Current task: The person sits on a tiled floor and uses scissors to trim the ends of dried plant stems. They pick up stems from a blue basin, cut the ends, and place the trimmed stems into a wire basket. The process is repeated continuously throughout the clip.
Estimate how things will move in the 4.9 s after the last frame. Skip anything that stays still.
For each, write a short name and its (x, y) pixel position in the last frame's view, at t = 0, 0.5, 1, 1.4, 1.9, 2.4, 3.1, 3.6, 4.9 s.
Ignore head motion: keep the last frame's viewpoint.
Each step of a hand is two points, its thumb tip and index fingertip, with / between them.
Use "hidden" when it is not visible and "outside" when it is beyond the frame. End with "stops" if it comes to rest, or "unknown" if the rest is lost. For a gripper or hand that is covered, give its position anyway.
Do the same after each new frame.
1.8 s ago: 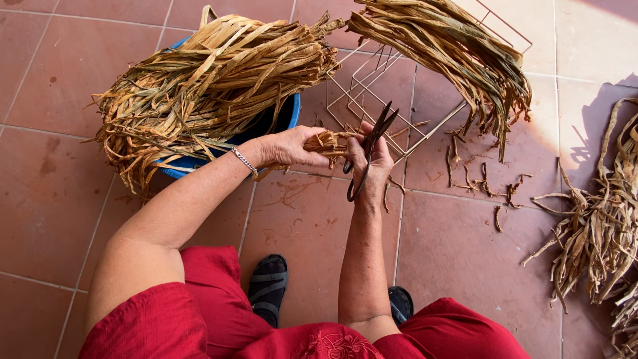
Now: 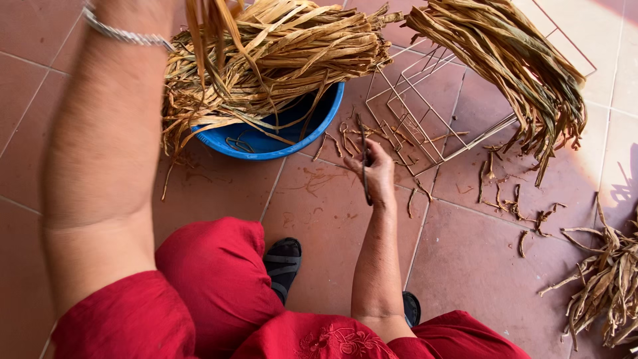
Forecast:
black metal scissors: (365, 160) (354, 155) (367, 151) (384, 156) (378, 158) (380, 156) (371, 152) (365, 151) (374, 156)
small bunch of dried plant stems: hidden hidden (309, 44) (284, 114) (334, 143) (365, 143) (344, 97) (348, 111) (331, 94)
right hand: (346, 160)/(359, 143) (361, 157)/(334, 137) (357, 144)/(359, 115) (407, 136)/(379, 123) (395, 139)/(372, 130) (394, 141)/(373, 133) (381, 147)/(363, 132) (368, 141)/(355, 132) (393, 143)/(362, 140)

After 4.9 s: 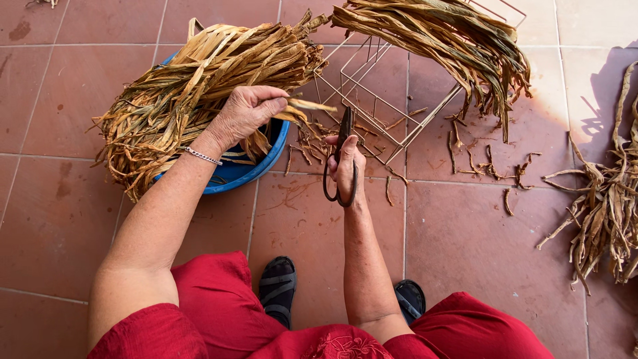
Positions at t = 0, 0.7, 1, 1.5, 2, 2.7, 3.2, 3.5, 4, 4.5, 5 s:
black metal scissors: (342, 155) (321, 160) (328, 158) (318, 159) (318, 158) (317, 159) (317, 159) (317, 161) (318, 159) (330, 162) (331, 156)
small bunch of dried plant stems: (282, 108) (276, 105) (274, 118) (274, 104) (283, 109) (288, 111) (289, 113) (291, 114) (293, 114) (296, 117) (282, 114)
left hand: (284, 104)/(290, 97) (285, 105)/(286, 97) (280, 123)/(274, 119) (277, 94)/(279, 101) (289, 107)/(287, 116) (294, 110)/(295, 117) (296, 117)/(295, 120) (299, 116)/(300, 117) (298, 119)/(297, 121) (297, 117)/(300, 116) (282, 105)/(289, 116)
right hand: (355, 138)/(328, 142) (327, 146)/(306, 147) (336, 142)/(315, 143) (324, 143)/(303, 143) (306, 145)/(311, 132) (313, 147)/(308, 146) (308, 146)/(312, 138) (314, 149)/(307, 149) (313, 147)/(311, 137) (345, 144)/(320, 148) (325, 141)/(324, 138)

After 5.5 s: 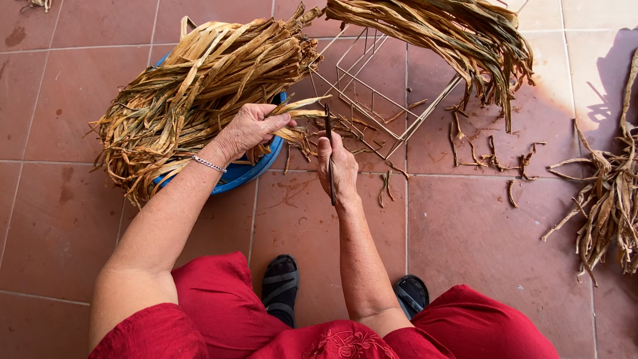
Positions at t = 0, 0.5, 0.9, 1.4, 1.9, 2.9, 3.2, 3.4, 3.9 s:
black metal scissors: (329, 152) (324, 153) (326, 156) (351, 157) (302, 169) (303, 163) (311, 159) (312, 154) (321, 169)
small bunch of dried plant stems: (284, 120) (286, 119) (287, 122) (268, 106) (267, 107) (272, 104) (278, 106) (278, 106) (263, 99)
left hand: (289, 117)/(294, 126) (291, 118)/(294, 127) (295, 122)/(297, 132) (272, 98)/(275, 110) (268, 94)/(274, 106) (273, 94)/(280, 105) (281, 103)/(287, 113) (283, 106)/(288, 115) (262, 88)/(268, 98)
right hand: (322, 138)/(323, 134) (318, 142)/(317, 132) (326, 145)/(313, 149) (376, 137)/(337, 138) (313, 149)/(283, 163) (300, 149)/(288, 151) (308, 145)/(296, 145) (311, 148)/(298, 151) (335, 150)/(309, 153)

